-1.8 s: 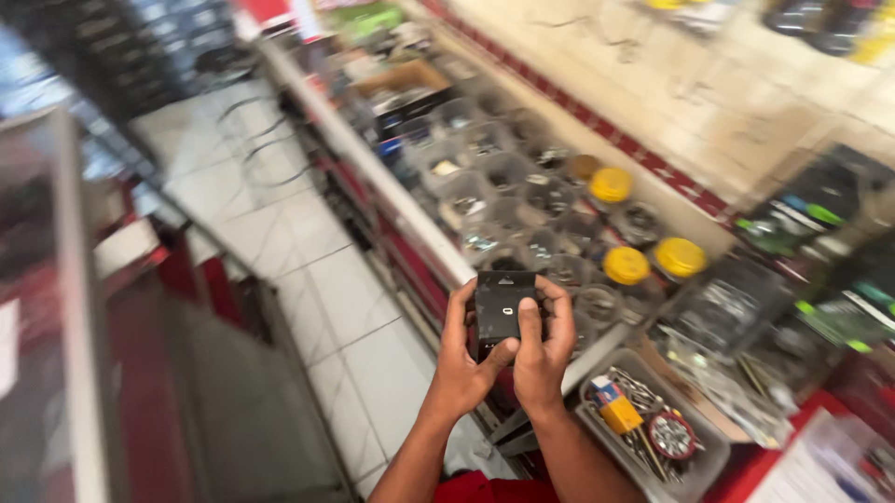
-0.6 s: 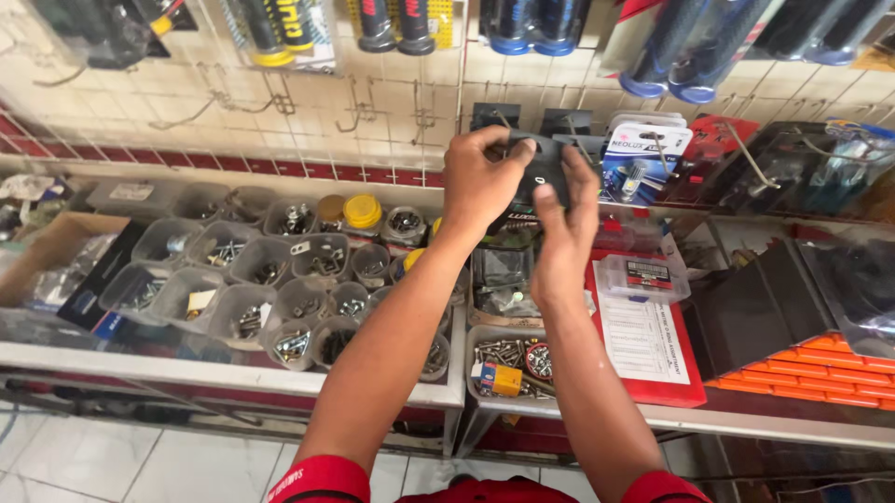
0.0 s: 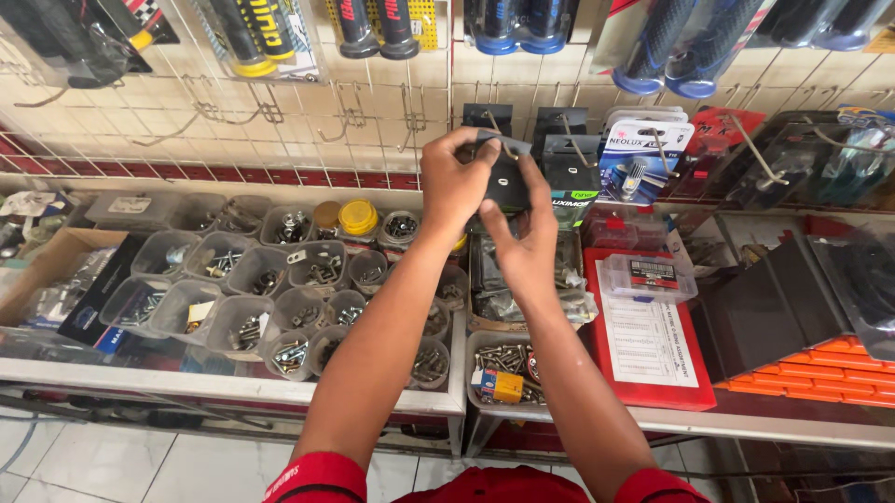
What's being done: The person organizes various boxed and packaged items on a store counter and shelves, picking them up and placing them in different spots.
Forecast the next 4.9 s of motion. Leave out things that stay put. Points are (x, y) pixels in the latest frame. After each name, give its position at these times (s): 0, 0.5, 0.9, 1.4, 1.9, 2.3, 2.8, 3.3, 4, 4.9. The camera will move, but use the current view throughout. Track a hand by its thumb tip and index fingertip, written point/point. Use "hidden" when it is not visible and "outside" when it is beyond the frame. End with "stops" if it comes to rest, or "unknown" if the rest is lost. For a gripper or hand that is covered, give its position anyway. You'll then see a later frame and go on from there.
black and green Luximos box: (503, 179) (496, 167) (492, 161) (498, 169) (492, 171) (505, 173) stops
left hand: (495, 144)/(496, 139) (476, 134)/(460, 123) (475, 151)/(466, 129) (479, 150)/(458, 112) (479, 149)/(458, 122) (475, 160)/(458, 138) (460, 200)/(426, 179) (397, 307)/(357, 269) outside outside
right hand: (487, 205)/(525, 155) (488, 199)/(505, 154) (495, 199)/(492, 159) (490, 207)/(525, 143) (494, 205)/(517, 143) (489, 216)/(534, 156) (489, 262)/(531, 207) (422, 330)/(407, 281) outside/(299, 473) outside

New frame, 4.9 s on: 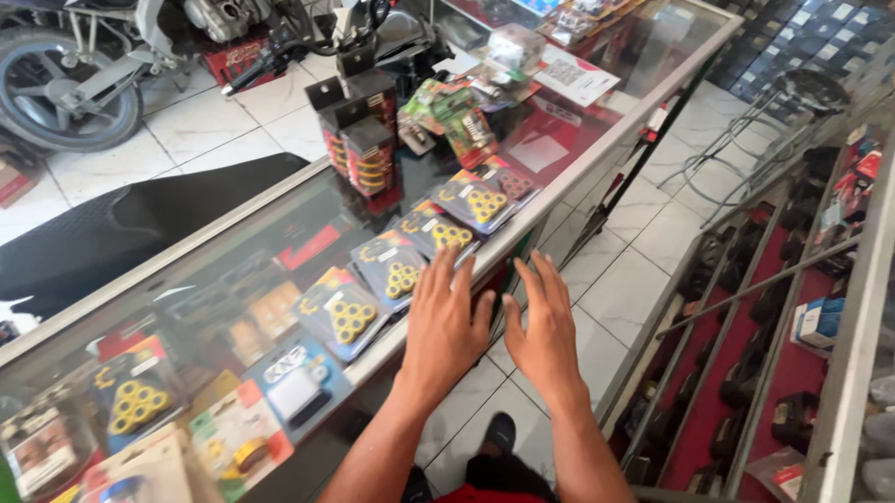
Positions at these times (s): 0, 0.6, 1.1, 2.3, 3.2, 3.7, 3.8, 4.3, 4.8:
black box with yellow spring picture: (369, 158) (369, 158) (382, 138) (500, 185) (740, 349) outside outside outside outside
left hand: (489, 297)/(468, 255) (403, 213)/(363, 197) (388, 192)/(360, 170) (489, 206)/(475, 172) (731, 373)/(731, 317) outside outside outside outside
right hand: (508, 299)/(521, 261) (408, 184)/(419, 138) (376, 161)/(400, 107) (515, 205)/(532, 167) (741, 385)/(798, 370) outside outside outside outside

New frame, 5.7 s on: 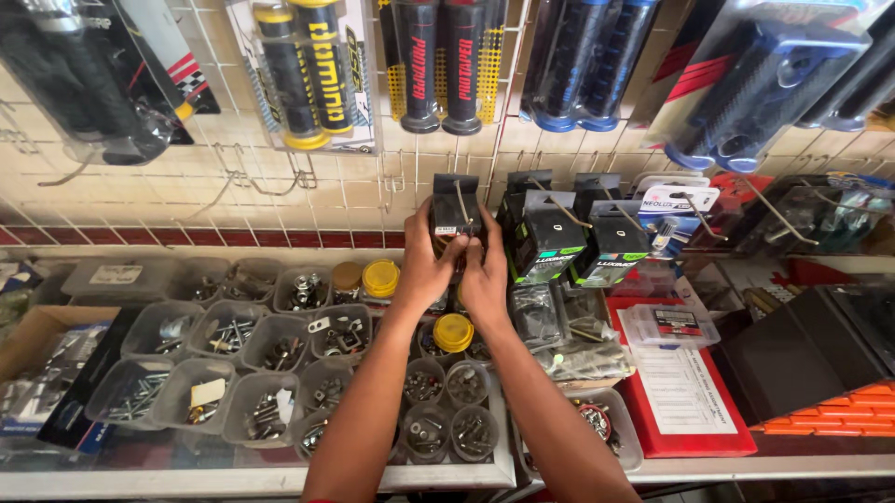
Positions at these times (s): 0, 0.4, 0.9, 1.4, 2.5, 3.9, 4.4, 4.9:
left hand: (463, 236)/(430, 196) (458, 239)/(425, 201) (444, 282)/(422, 249) (422, 381)/(402, 337) outside unknown
right hand: (475, 237)/(479, 203) (471, 242)/(479, 210) (458, 296)/(474, 261) (435, 376)/(430, 336) outside unknown

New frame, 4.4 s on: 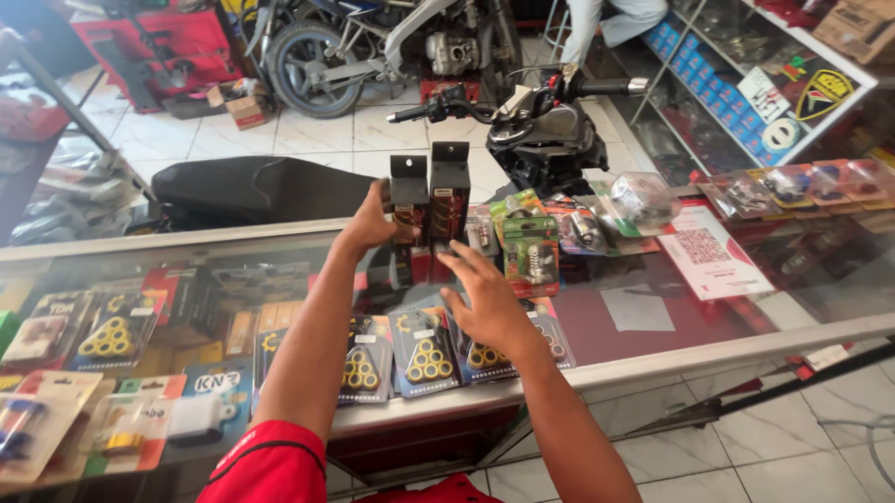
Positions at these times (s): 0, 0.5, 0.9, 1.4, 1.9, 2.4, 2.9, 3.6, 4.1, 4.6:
black box with yellow spring picture: (408, 203) (400, 218) (455, 262) (598, 346) (745, 447) outside outside outside hidden hidden
left hand: (418, 234)/(387, 181) (403, 244)/(391, 214) (449, 301)/(453, 240) (594, 393)/(579, 324) (728, 499)/(731, 425) outside outside outside unknown
right hand: (444, 292)/(443, 255) (445, 288)/(451, 248) (455, 309)/(486, 253) (570, 387)/(605, 342) (691, 475)/(751, 443) outside outside outside unknown

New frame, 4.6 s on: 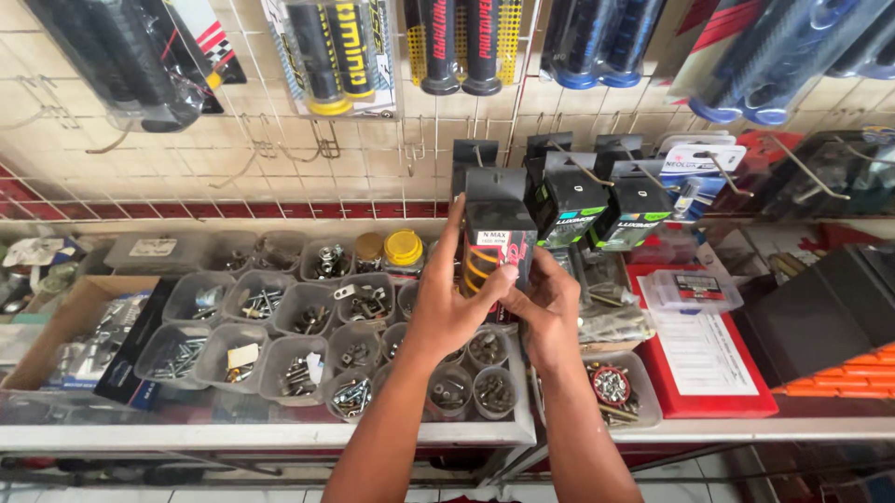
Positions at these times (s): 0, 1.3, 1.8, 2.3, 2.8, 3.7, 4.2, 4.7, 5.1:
black box with yellow spring picture: (496, 240) (477, 208) (482, 212) (476, 221) stops
left hand: (511, 270)/(463, 192) (497, 237)/(458, 191) (478, 246)/(445, 203) (431, 292)/(400, 248) (290, 377)/(258, 335) outside outside unknown
right hand: (497, 290)/(506, 247) (486, 253)/(499, 211) (485, 258)/(495, 228) (450, 295)/(478, 259) (304, 368)/(303, 333) outside outside outside unknown

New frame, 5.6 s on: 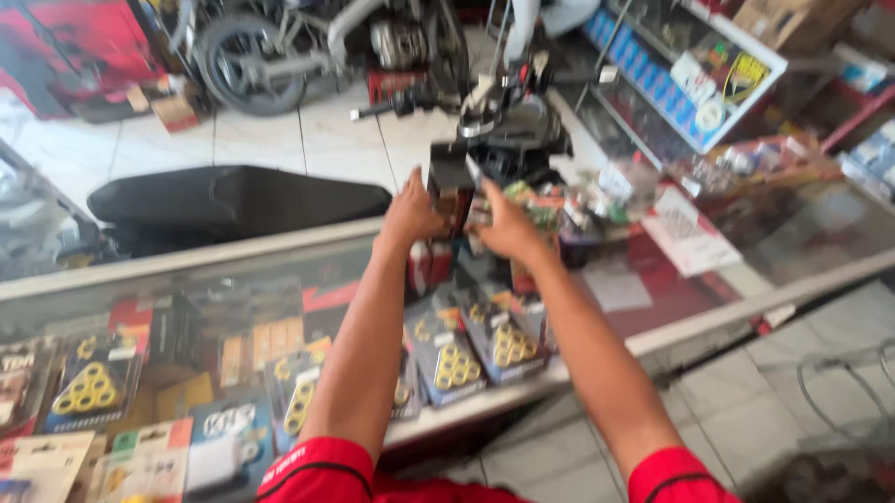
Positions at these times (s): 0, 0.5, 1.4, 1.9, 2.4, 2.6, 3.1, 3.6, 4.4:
black box with yellow spring picture: (450, 193) (436, 184) (496, 229) (559, 373) (647, 450) (700, 495) outside outside hidden
left hand: (450, 221)/(414, 168) (443, 202)/(419, 182) (507, 257)/(478, 216) (573, 405)/(557, 340) (662, 477)/(658, 398) outside/(723, 418) outside outside unknown
right hand: (465, 233)/(480, 184) (452, 227)/(460, 176) (506, 277)/(525, 228) (561, 415)/(597, 368) (644, 489)/(690, 449) outside/(736, 496) outside outside unknown

